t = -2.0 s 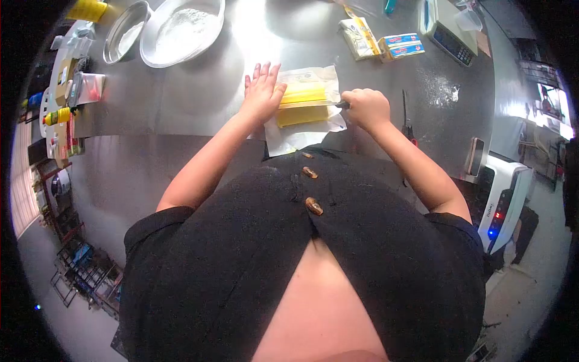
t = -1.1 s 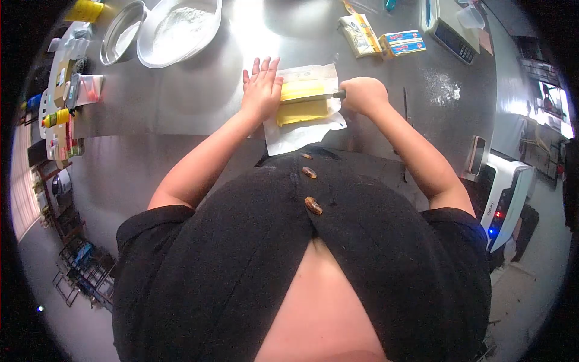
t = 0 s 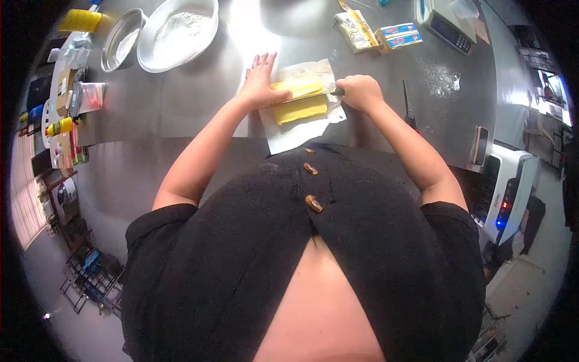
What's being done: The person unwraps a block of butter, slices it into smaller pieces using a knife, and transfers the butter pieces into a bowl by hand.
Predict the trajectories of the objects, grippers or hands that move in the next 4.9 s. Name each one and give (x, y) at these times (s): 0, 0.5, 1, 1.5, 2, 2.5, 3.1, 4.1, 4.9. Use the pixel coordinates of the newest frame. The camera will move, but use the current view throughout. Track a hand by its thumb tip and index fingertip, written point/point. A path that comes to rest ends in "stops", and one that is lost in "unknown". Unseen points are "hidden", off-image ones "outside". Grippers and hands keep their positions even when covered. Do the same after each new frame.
left hand: (287, 95)/(271, 53) (281, 98)/(280, 56) (281, 100)/(282, 55) (279, 82)/(270, 62) (280, 87)/(269, 66) (275, 83)/(266, 62) (289, 94)/(267, 62) (287, 95)/(269, 63) (283, 85)/(265, 62)

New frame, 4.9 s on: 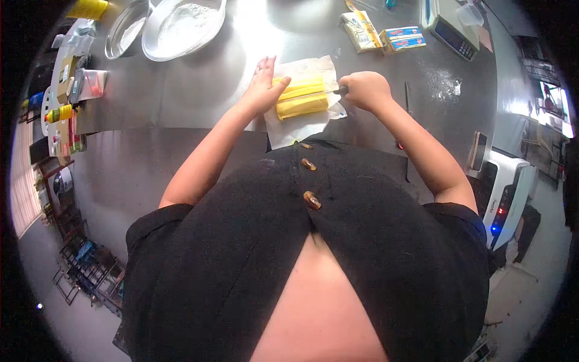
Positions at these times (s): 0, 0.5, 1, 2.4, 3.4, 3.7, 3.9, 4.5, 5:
left hand: (286, 80)/(270, 57) (284, 81)/(271, 58) (279, 80)/(270, 57) (284, 95)/(274, 53) (291, 83)/(271, 55) (281, 87)/(266, 66) (281, 87)/(266, 66) (275, 86)/(269, 63) (275, 84)/(266, 62)

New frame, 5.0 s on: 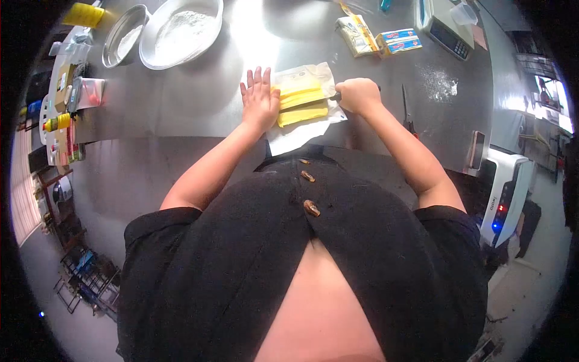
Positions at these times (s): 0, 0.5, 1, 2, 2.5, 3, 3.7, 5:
left hand: (274, 90)/(264, 69) (276, 91)/(264, 69) (288, 107)/(260, 66) (282, 91)/(264, 70) (281, 93)/(262, 72) (274, 93)/(261, 72) (280, 98)/(263, 75) unknown

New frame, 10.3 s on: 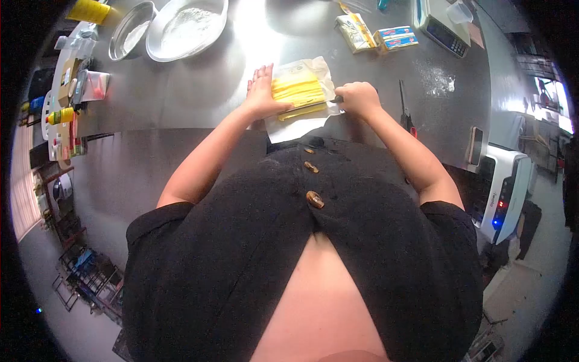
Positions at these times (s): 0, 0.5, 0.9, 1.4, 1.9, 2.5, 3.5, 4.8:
kitchen knife with black handle: (321, 102) (322, 101) (322, 100) (324, 98) (326, 101) (325, 101) (325, 104) (318, 88)
left hand: (289, 106)/(267, 63) (297, 105)/(282, 58) (302, 101)/(292, 56) (301, 93)/(283, 55) (284, 93)/(270, 74) (281, 95)/(269, 76) (280, 95)/(272, 74) (297, 111)/(283, 77)
right hand: (338, 102)/(342, 97) (340, 100)/(341, 96) (343, 97)/(342, 95) (344, 97)/(343, 94) (347, 97)/(346, 97) (345, 98)/(346, 97) (344, 95)/(346, 98) (339, 84)/(337, 82)

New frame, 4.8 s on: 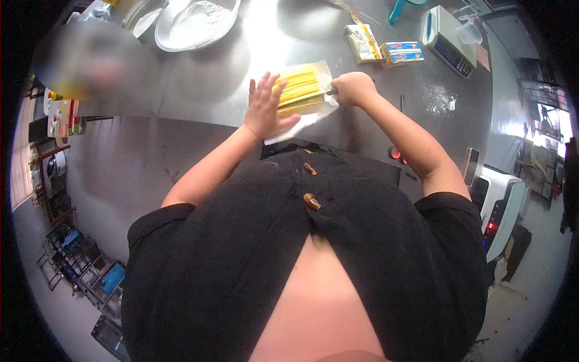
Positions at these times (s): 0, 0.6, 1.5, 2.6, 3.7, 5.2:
kitchen knife with black handle: (319, 95) (321, 96) (345, 85) (330, 109) (333, 110) (336, 108)
left hand: (296, 115)/(286, 80) (289, 112)/(288, 113) (296, 107)/(293, 66) (295, 111)/(295, 63) (293, 112)/(303, 74) (291, 120)/(309, 92)
right hand: (340, 93)/(339, 91) (338, 97)/(337, 91) (363, 109)/(365, 105) (334, 139)/(339, 133) (334, 138)/(340, 137) (339, 133)/(343, 132)

